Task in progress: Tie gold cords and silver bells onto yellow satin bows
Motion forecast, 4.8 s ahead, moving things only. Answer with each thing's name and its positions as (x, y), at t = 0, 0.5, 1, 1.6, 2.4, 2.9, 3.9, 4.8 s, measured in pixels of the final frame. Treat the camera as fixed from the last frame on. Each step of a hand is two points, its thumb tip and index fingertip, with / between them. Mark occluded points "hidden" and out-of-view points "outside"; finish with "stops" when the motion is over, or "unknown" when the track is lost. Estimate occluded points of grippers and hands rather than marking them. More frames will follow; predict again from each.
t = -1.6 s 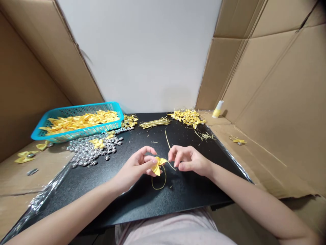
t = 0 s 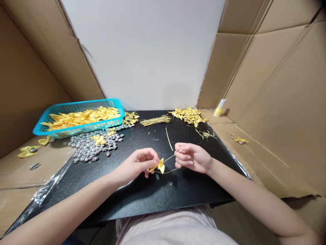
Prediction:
yellow satin bow with silver bell: (159, 166) (161, 168) (153, 148) (143, 146) (141, 143) (158, 163) (164, 167) (163, 163)
thin gold cord: (171, 171) (174, 172) (170, 163) (166, 155) (167, 152) (162, 175) (170, 173) (177, 154)
left hand: (162, 161)/(157, 162) (163, 169)/(161, 166) (154, 149)/(152, 148) (143, 146)/(144, 139) (142, 145)/(142, 141) (164, 166)/(163, 161) (166, 163)/(162, 162) (165, 161)/(159, 162)
right hand: (179, 151)/(184, 153) (178, 150)/(184, 152) (179, 145)/(184, 149) (180, 146)/(187, 148) (182, 141)/(180, 143) (165, 169)/(163, 168) (168, 162)/(168, 161) (192, 149)/(192, 147)

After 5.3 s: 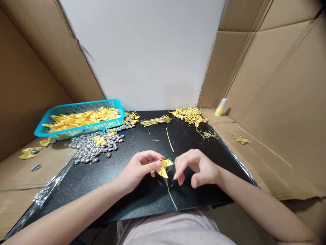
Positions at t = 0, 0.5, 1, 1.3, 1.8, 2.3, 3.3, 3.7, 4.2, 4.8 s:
yellow satin bow with silver bell: (164, 167) (164, 168) (162, 167) (161, 167) (161, 167) (163, 170) (163, 174) (165, 178) (166, 180) (165, 177)
thin gold cord: (169, 189) (170, 173) (178, 168) (181, 159) (179, 165) hidden hidden hidden hidden hidden
left hand: (164, 164)/(163, 161) (165, 164)/(163, 162) (163, 162)/(161, 160) (163, 161)/(159, 160) (163, 162)/(161, 157) (165, 162)/(158, 163) (161, 168)/(164, 169) (165, 172)/(165, 170) (162, 173)/(153, 178) (160, 171)/(149, 180)
right hand: (188, 189)/(174, 183) (169, 161)/(169, 165) (175, 151)/(178, 157) (185, 141)/(186, 147) (178, 151)/(179, 150) (165, 172)/(164, 176) (173, 174)/(168, 177) (174, 178)/(169, 184) (175, 181)/(170, 184) (175, 175)/(172, 180)

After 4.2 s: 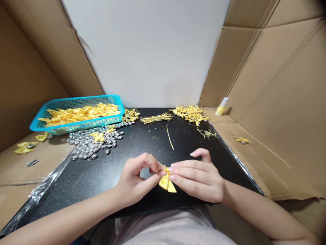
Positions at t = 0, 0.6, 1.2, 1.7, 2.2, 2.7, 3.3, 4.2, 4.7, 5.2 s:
yellow satin bow with silver bell: (167, 179) (167, 175) (170, 172) (167, 174) (164, 174) (164, 174) (163, 172) (167, 174) (167, 170) (165, 170)
thin gold cord: hidden hidden (165, 185) (164, 187) (162, 184) (160, 184) (166, 180) (160, 186) (158, 184) (159, 180)
left hand: (163, 172)/(154, 176) (161, 169)/(150, 178) (161, 169)/(164, 170) (168, 172)/(164, 162) (165, 165)/(161, 165) (166, 164)/(164, 162) (167, 164)/(163, 163) (171, 173)/(165, 173) (169, 169)/(163, 172) (168, 168)/(167, 165)
right hand: (177, 179)/(172, 183) (177, 174)/(174, 179) (177, 174)/(175, 179) (175, 171)/(173, 176) (171, 186)/(175, 182) (170, 167)/(166, 167) (173, 162)/(174, 166) (171, 163)/(172, 168) (169, 179)/(166, 183) (172, 174)/(171, 178)

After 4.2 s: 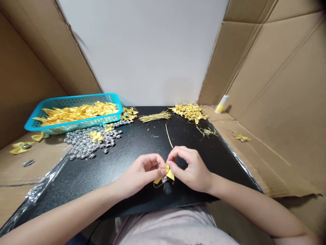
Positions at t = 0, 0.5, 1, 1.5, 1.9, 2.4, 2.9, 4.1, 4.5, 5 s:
yellow satin bow with silver bell: (166, 174) (166, 169) (164, 169) (163, 170) (167, 175) (166, 179) (164, 178) (159, 163) (159, 159) (161, 163)
thin gold cord: (158, 185) (156, 183) (157, 180) (164, 182) (169, 184) (170, 180) (168, 165) (164, 182) (164, 177) (167, 181)
left hand: (170, 172)/(164, 172) (168, 168)/(161, 171) (167, 167)/(165, 164) (166, 168)/(165, 161) (164, 174)/(154, 169) (166, 175)/(156, 165) (164, 173)/(150, 163) (157, 162)/(155, 163) (158, 160)/(158, 159) (160, 163)/(161, 167)
right hand: (170, 162)/(171, 167) (167, 178)/(164, 183) (171, 173)/(169, 177) (169, 173)/(169, 174) (170, 166)/(165, 166) (169, 171)/(168, 175) (173, 157)/(173, 161) (169, 161)/(170, 165) (172, 159)/(176, 161) (169, 170)/(172, 173)

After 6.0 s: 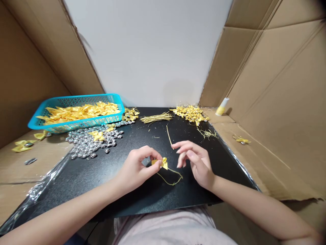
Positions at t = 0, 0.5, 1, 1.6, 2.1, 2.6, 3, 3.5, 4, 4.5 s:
left hand: (159, 161)/(161, 165) (162, 163)/(164, 167) (162, 163)/(166, 163) (165, 164)/(168, 162) (166, 163)/(166, 162) (166, 158)/(163, 156) (165, 160)/(167, 159) (164, 162)/(166, 161) (164, 162)/(165, 161) (164, 164)/(165, 164)
right hand: (182, 153)/(176, 157) (167, 162)/(167, 167) (169, 162)/(169, 168) (168, 159)/(167, 163) (167, 161)/(167, 163) (167, 162)/(166, 165) (167, 161)/(168, 164) (167, 163)/(170, 165) (167, 164)/(169, 167) (166, 165)/(170, 169)

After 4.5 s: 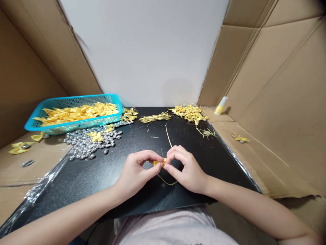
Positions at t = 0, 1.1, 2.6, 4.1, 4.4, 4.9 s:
yellow satin bow with silver bell: (161, 162) (162, 167) (164, 172) (161, 166) (160, 162) (161, 168)
left hand: (163, 164)/(164, 164) (160, 165)/(162, 170) (163, 167)/(163, 173) (162, 157)/(163, 164) (167, 167)/(166, 171) (167, 170)/(163, 179)
right hand: (165, 165)/(168, 169) (166, 169)/(169, 174) (168, 173)/(176, 177) (172, 165)/(168, 168) (169, 163)/(166, 158) (173, 169)/(166, 170)

